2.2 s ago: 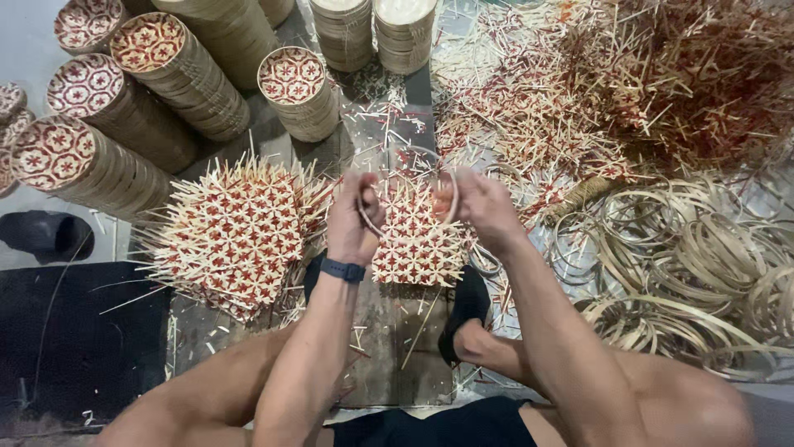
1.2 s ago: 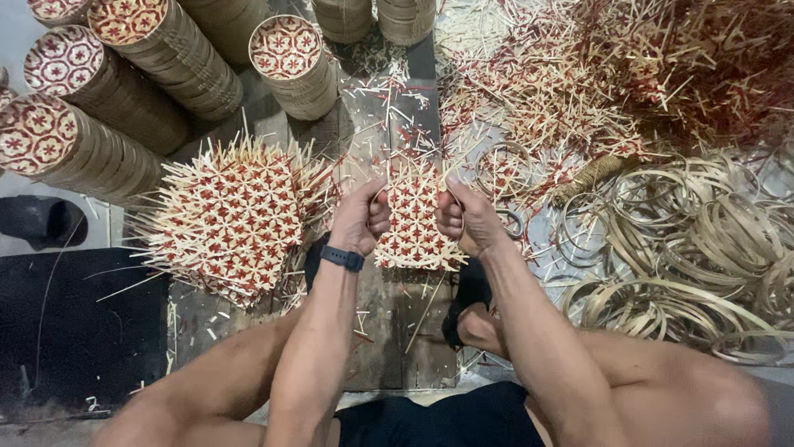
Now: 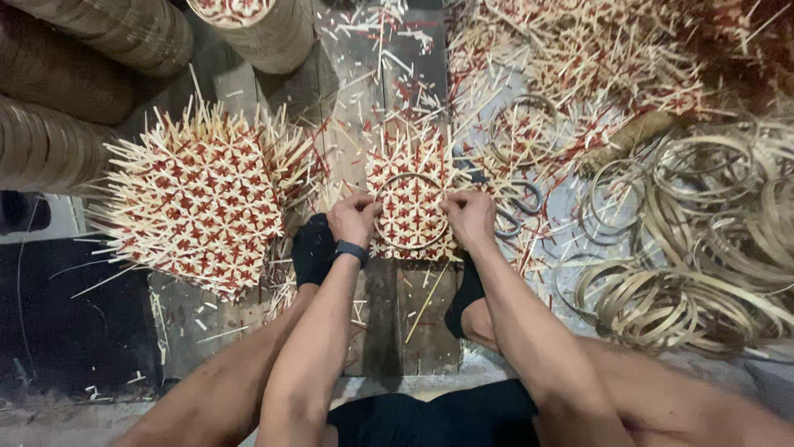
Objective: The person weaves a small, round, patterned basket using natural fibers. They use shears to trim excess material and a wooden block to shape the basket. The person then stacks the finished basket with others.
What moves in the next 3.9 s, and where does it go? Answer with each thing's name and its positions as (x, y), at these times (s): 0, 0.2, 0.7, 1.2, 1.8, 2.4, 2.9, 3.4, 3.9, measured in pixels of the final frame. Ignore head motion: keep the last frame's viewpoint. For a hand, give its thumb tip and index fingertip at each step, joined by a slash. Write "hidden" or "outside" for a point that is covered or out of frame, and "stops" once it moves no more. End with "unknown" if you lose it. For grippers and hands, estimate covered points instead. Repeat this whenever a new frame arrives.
red and cream woven mat (basket body): (411, 202) (411, 202) (411, 202) (411, 202) (424, 206) (421, 205) (421, 209) (409, 213) (418, 162)
bamboo hoop: (412, 211) (410, 209) (411, 209) (413, 209) (420, 216) (420, 217) (420, 215) (408, 218) (415, 159)
left hand: (377, 203)/(371, 196) (378, 200)/(370, 193) (382, 198)/(375, 191) (383, 198)/(376, 193) (420, 178)/(420, 169) (421, 174)/(415, 178) (414, 167)/(400, 167) (383, 184)/(381, 190) (398, 171)/(388, 155)
right hand: (445, 200)/(448, 194) (442, 200)/(448, 194) (442, 197)/(448, 193) (442, 199)/(447, 192) (411, 238)/(411, 259) (438, 195)/(446, 197) (427, 157)/(426, 161) (386, 170)/(405, 181) (597, 141)/(606, 143)

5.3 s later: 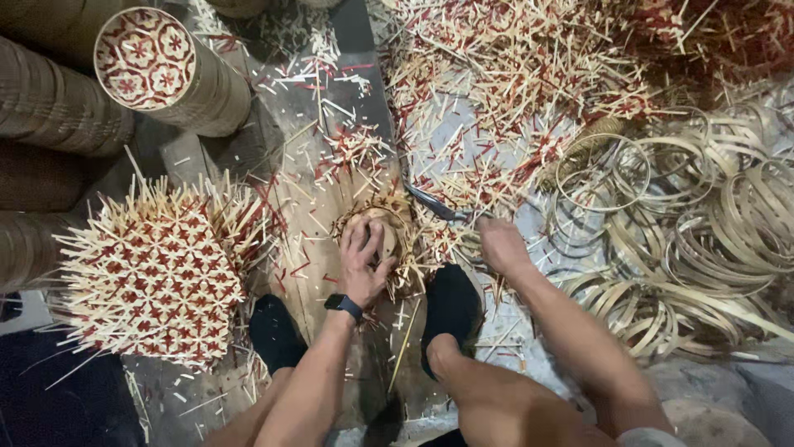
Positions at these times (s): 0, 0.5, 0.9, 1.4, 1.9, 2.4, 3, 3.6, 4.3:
large metal shears: (462, 216) (492, 199) (509, 243) (507, 174) (481, 237) (482, 258) (475, 296) (460, 254) (442, 223)
left hand: (390, 259)/(380, 222) (392, 261)/(380, 222) (393, 258)/(383, 221) (402, 254)/(376, 223) (447, 250)/(442, 217) (487, 271)/(507, 245) (487, 230)/(495, 220) (409, 251)/(359, 224) (403, 245)/(373, 213)
right hand: (481, 239)/(481, 220) (491, 224)/(501, 222) (520, 246)/(520, 251) (511, 185)/(501, 188) (500, 271)/(479, 258) (525, 294)/(464, 297) (531, 365)/(454, 350) (458, 270)/(481, 249) (463, 229)/(474, 215)

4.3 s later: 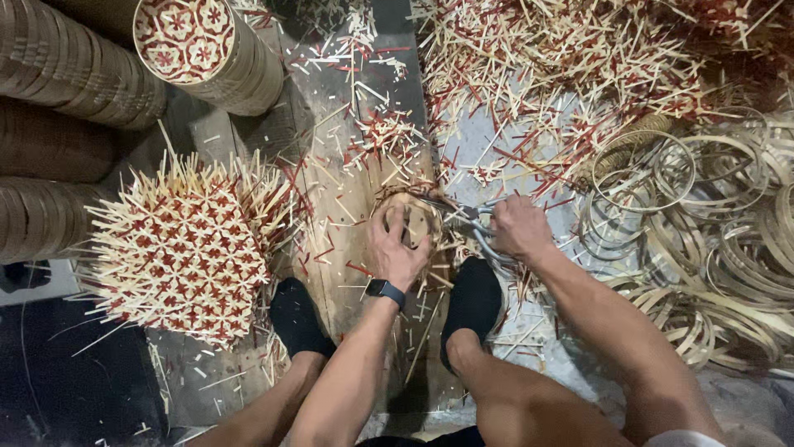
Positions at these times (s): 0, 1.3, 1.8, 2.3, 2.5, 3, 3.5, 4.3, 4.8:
large metal shears: (469, 219) (462, 213) (462, 208) (458, 209) (466, 212) (469, 213) (454, 205) (529, 253) (517, 176)
left hand: (427, 238)/(399, 204) (407, 257)/(420, 217) (420, 247)/(406, 213) (413, 245)/(399, 212) (421, 242)/(387, 212) (421, 244)/(393, 212) (420, 243)/(412, 219) (389, 207)/(368, 196) (405, 194)/(397, 193)
right hand: (489, 226)/(502, 212) (488, 220)/(499, 206) (479, 219)/(499, 204) (474, 216)/(493, 201) (488, 218)/(503, 206) (479, 220)/(497, 200) (489, 213)/(492, 196) (528, 272)/(541, 268) (512, 201)/(540, 189)

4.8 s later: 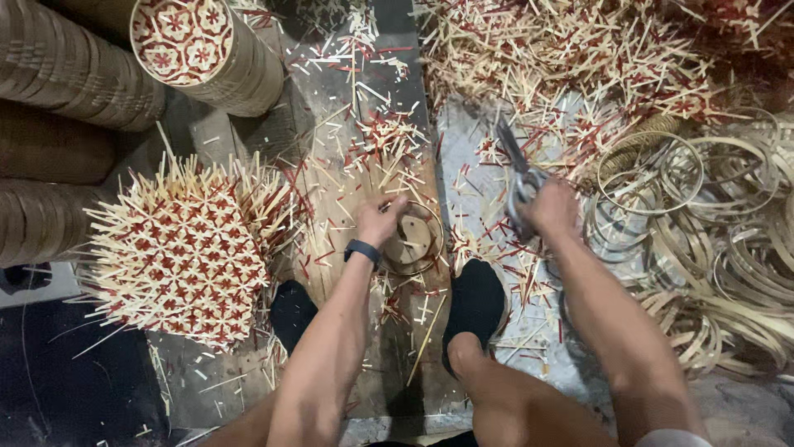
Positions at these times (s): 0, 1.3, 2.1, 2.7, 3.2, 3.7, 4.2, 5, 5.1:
red and cream woven mat (basket body): (409, 237) (414, 233) (406, 237) (407, 244) (406, 249) (400, 238) (349, 236) (391, 240) (393, 247)
bamboo hoop: (409, 237) (414, 233) (406, 237) (407, 244) (406, 249) (400, 238) (349, 236) (391, 240) (393, 247)
left hand: (407, 195)/(399, 193) (381, 221)/(380, 220) (380, 244)/(379, 230) (380, 216)/(383, 221) (382, 215)/(382, 210) (369, 228)/(378, 216) (301, 222)/(320, 214) (357, 225)/(350, 215) (356, 238)/(351, 229)
right hand: (515, 202)/(544, 190) (444, 227)/(442, 231) (415, 255)/(441, 206) (391, 265)/(420, 229) (399, 266)/(426, 230) (422, 239)/(432, 236) (423, 236)/(416, 225) (429, 238)/(430, 230) (428, 237)/(429, 231)

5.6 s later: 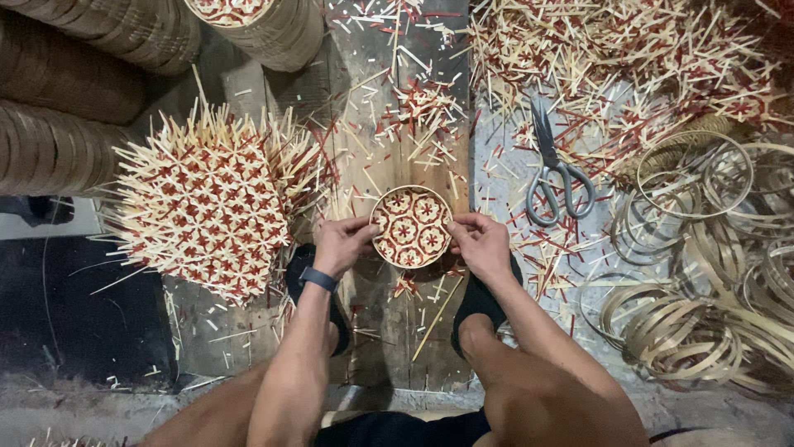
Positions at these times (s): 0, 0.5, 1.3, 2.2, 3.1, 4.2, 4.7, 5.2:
red and cream woven mat (basket body): (411, 226) (417, 217) (416, 184) outside outside stops
bamboo hoop: (411, 226) (417, 217) (416, 184) outside outside stops
red and cream woven mat (basket body): (208, 211) (208, 211) (208, 211) (208, 211) (190, 198) (420, 224) (436, 244) (436, 244)
bamboo hoop: (695, 174) (695, 174) (695, 174) (695, 174) (695, 174) (695, 174) (695, 174) (680, 230)
left hand: (375, 229)/(373, 220) (433, 251)/(425, 223) (411, 242)/(419, 215) (244, 10)/(256, 1) (306, 201)/(226, 175) (391, 224)/(383, 213) (372, 234)/(341, 219) (381, 213)/(356, 188)
right hand: (451, 225)/(452, 222) (456, 235)/(458, 233) (470, 238)/(467, 239) (481, 242)/(476, 243) (477, 230)/(473, 232) (454, 227)/(459, 220) (650, 224)/(666, 200) (667, 227)/(668, 228)

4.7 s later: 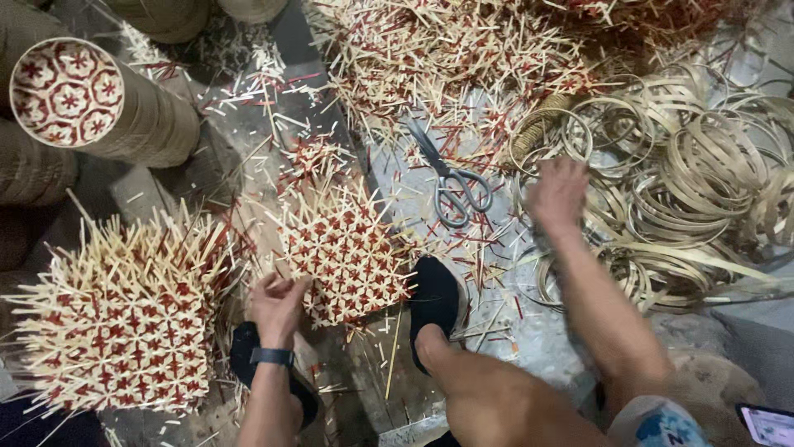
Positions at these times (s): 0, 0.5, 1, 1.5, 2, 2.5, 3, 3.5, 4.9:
bamboo hoop: (552, 147) (558, 187) (513, 200) (506, 229) (444, 333) (342, 212) (346, 258) (339, 238) (346, 245)
left hand: (306, 280)/(274, 276) (298, 256)/(268, 241) (483, 238)/(484, 215) (450, 164)/(453, 158) (334, 215)/(367, 282) (250, 212)/(278, 204) (296, 198)/(288, 230) (273, 200)/(286, 213) (316, 244)/(305, 238)
right hand: (539, 188)/(542, 165) (545, 186)/(547, 187) (549, 202)/(545, 199) (581, 273)/(565, 252) (388, 287)/(404, 272) (416, 164)/(383, 179) (371, 195)/(396, 225) (375, 207)/(380, 202) (375, 221)/(379, 215)

